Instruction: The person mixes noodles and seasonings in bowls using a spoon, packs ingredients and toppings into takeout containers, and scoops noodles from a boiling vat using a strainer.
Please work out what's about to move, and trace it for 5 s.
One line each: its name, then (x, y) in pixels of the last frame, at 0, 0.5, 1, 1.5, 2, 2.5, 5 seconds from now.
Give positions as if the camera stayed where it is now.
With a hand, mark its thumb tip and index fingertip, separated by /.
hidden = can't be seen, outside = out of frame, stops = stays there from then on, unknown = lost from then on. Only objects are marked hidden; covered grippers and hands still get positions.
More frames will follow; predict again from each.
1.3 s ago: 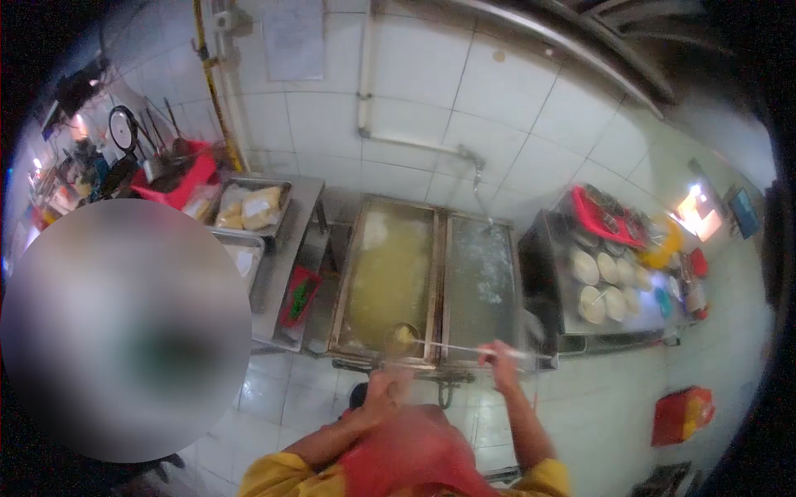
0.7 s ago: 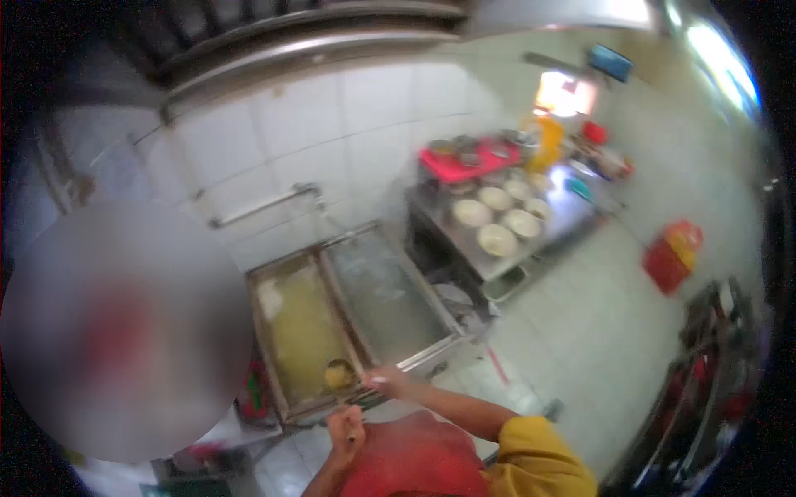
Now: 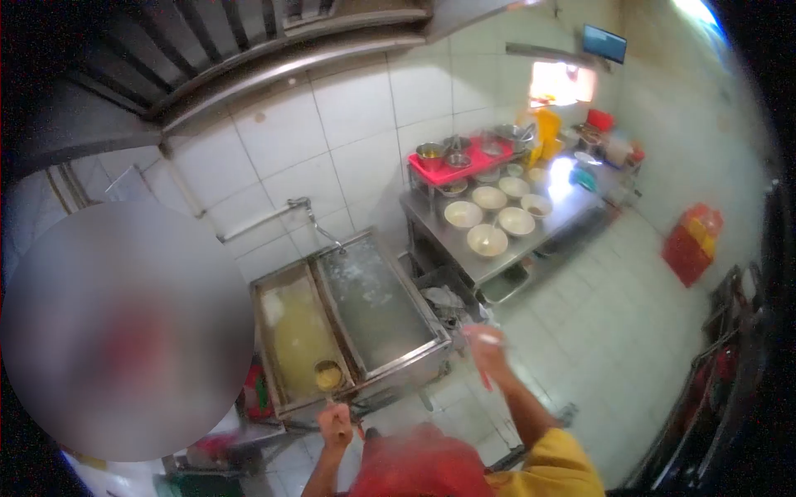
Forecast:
long-handled noodle strainer basket: (328, 379) (324, 385) (326, 383) (481, 317) (557, 188) (539, 179) hidden
long metal tongs: (483, 335) (445, 333) (451, 332) (451, 332) (451, 332) (451, 332) hidden
left hand: (343, 404)/(339, 417) (356, 421)/(357, 421) (366, 466)/(342, 450) (395, 462)/(394, 454) (446, 435)/(441, 429) (454, 438)/(447, 435) unknown
right hand: (465, 333)/(462, 330) (432, 366)/(434, 356) (343, 417)/(340, 421) (540, 340)/(529, 354) (556, 224)/(553, 230) (547, 217)/(546, 223) unknown

